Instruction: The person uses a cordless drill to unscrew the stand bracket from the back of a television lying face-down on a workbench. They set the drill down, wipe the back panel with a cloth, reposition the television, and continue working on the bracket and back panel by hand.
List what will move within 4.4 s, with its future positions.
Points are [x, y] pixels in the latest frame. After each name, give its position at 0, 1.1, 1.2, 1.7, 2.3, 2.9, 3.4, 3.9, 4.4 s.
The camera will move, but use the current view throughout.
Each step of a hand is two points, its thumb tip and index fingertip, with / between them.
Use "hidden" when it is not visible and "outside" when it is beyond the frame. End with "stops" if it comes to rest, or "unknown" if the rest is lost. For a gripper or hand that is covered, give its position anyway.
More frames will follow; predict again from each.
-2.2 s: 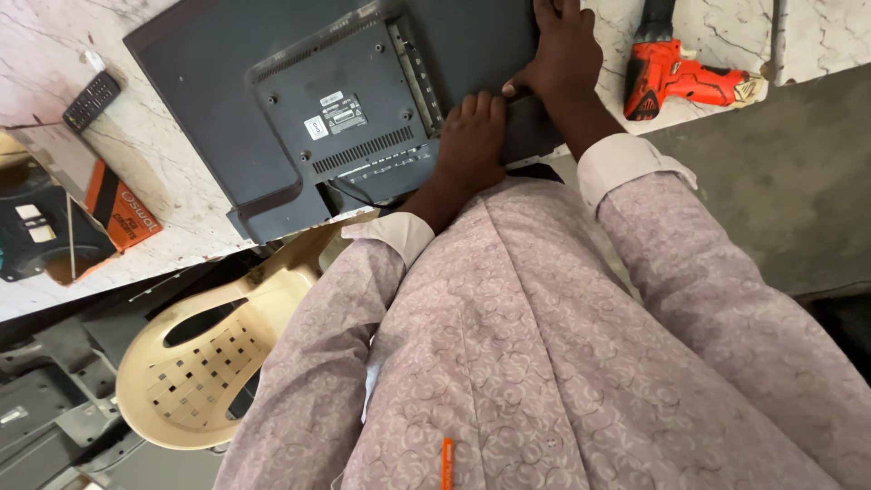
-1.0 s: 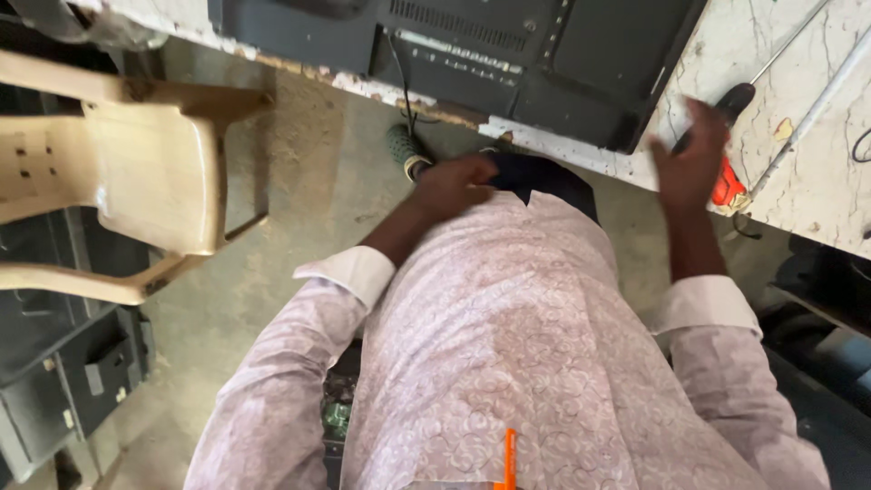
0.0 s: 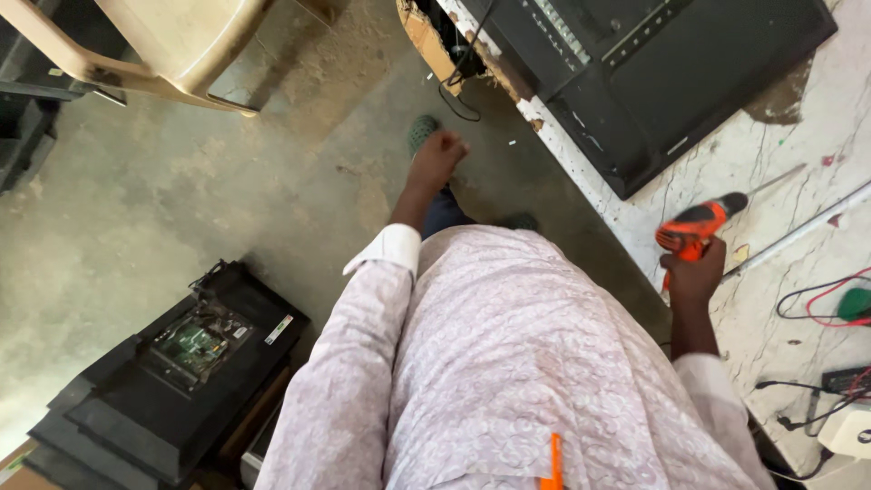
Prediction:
black flat-screen television: [640, 61] [640, 61] [640, 61] outside outside outside outside outside outside
black power cord: [460, 61] outside outside outside outside outside outside outside outside
left hand: [472, 141]/[459, 130] [458, 13]/outside [448, 1]/outside outside outside outside outside outside outside
right hand: [660, 251]/[699, 230] [668, 248]/[703, 224] [674, 242]/[705, 218] [646, 211]/[693, 196] [661, 142]/[645, 171] [747, 214]/[782, 197] outside outside outside

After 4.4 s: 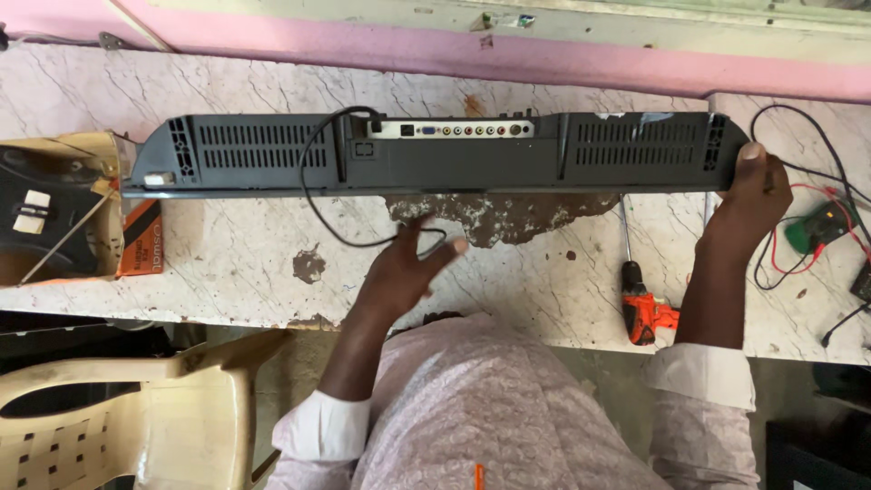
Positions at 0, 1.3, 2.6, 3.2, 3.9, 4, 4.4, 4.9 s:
black flat-screen television: [449, 154] hidden [441, 189] [459, 191] [450, 172] [441, 173] [421, 158] [357, 146]
black power cord: [316, 211] [268, 209] [216, 172] stops
left hand: [456, 244]/[418, 208] [392, 133]/[426, 155] [403, 229]/[451, 241] [383, 230]/[430, 240] [365, 242]/[394, 246] [356, 237]/[386, 239] [336, 189]/[368, 188] [473, 202]/[468, 189]

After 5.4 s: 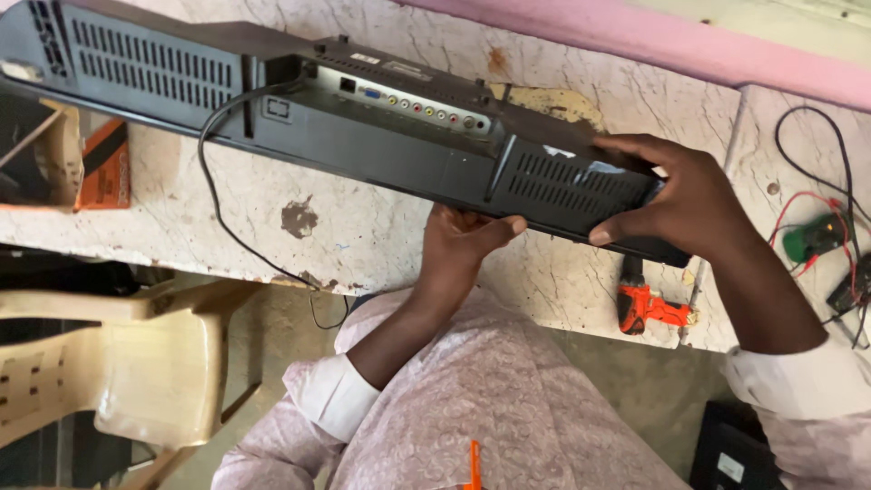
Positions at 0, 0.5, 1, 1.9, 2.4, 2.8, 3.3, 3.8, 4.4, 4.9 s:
black flat-screen television: [367, 136] [375, 139] [374, 133] [392, 149] [397, 170] [382, 184] [385, 194] [413, 205] [405, 193] [418, 198]
left hand: [516, 224]/[504, 197] [524, 220]/[510, 203] [527, 222]/[511, 197] [530, 223]/[506, 192] [516, 247]/[501, 212] [452, 282]/[440, 256] [426, 294]/[423, 291] [437, 272]/[438, 280] [426, 268]/[425, 277] [427, 270]/[427, 287]
right hand: [600, 239]/[602, 145] [621, 218]/[616, 141] [586, 255]/[582, 122] [608, 209]/[585, 144] [591, 232]/[575, 167] [544, 289]/[546, 211] [489, 316]/[482, 265] [482, 313]/[479, 275] [489, 261]/[496, 224] [483, 260]/[484, 196]

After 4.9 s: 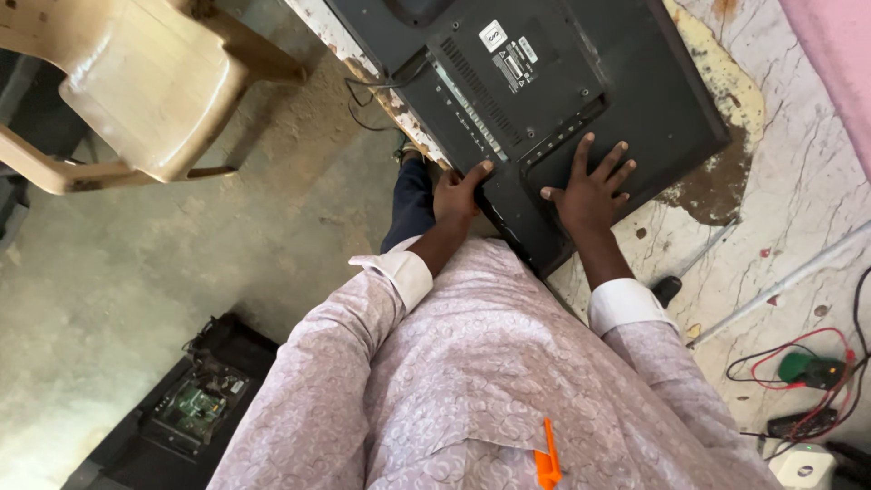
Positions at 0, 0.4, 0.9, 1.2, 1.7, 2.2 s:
left hand: [487, 164]/[471, 181] [485, 168]/[476, 172] [481, 166]/[470, 170] [480, 148]/[459, 172] [442, 100]/[434, 121] [432, 99]/[421, 114]

